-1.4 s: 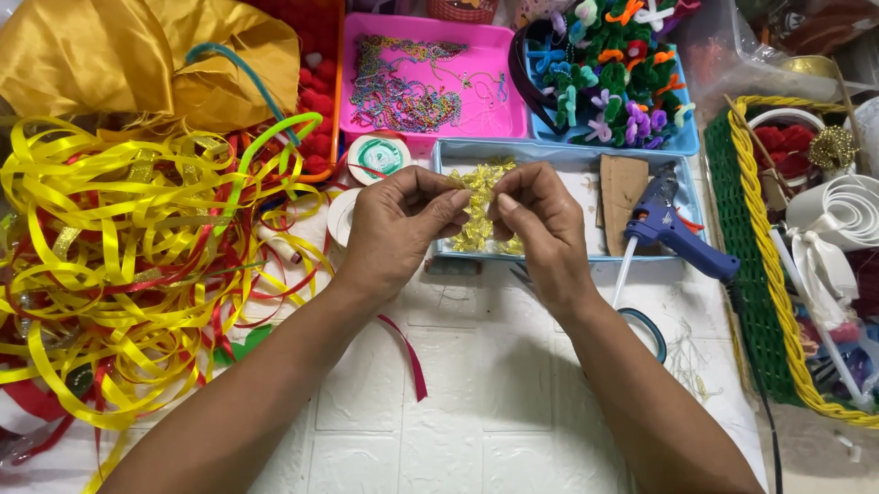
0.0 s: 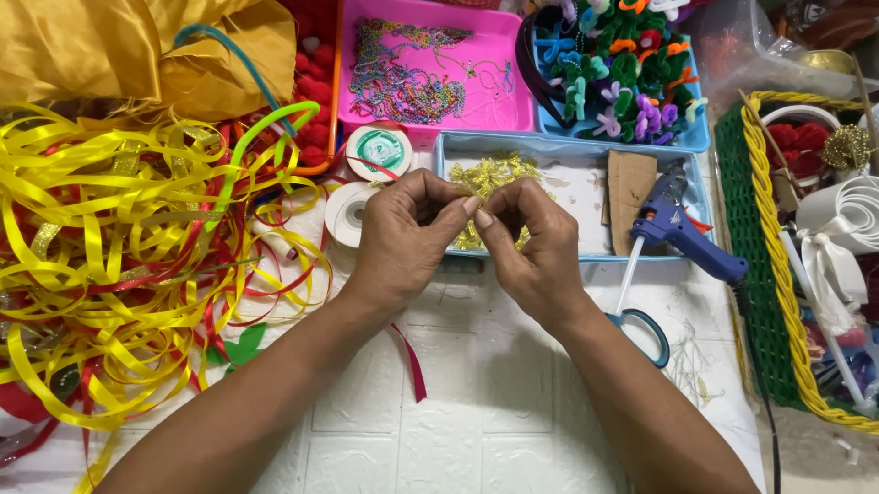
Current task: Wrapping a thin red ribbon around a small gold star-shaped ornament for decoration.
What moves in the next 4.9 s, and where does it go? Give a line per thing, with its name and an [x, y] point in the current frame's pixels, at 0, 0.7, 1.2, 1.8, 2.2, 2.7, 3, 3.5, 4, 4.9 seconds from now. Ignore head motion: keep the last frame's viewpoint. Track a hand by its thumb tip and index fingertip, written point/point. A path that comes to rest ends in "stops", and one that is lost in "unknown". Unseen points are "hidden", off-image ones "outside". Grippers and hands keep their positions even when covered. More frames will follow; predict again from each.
left hand: [474, 198]/[467, 200] [474, 198]/[470, 196] [475, 205]/[472, 197] [478, 204]/[482, 200] [478, 206]/[481, 211] [499, 213]/[495, 199] [481, 200]/[480, 194] [484, 206]/[486, 205] [481, 206]/[482, 201] [475, 209]/[481, 191]
right hand: [482, 207]/[489, 214] [491, 208]/[480, 216] [490, 212]/[485, 216] [488, 214]/[484, 220] [492, 217]/[489, 225] [492, 213]/[491, 216] [490, 213]/[488, 217] [500, 219]/[495, 220] [510, 211]/[499, 213] [496, 203]/[491, 205]

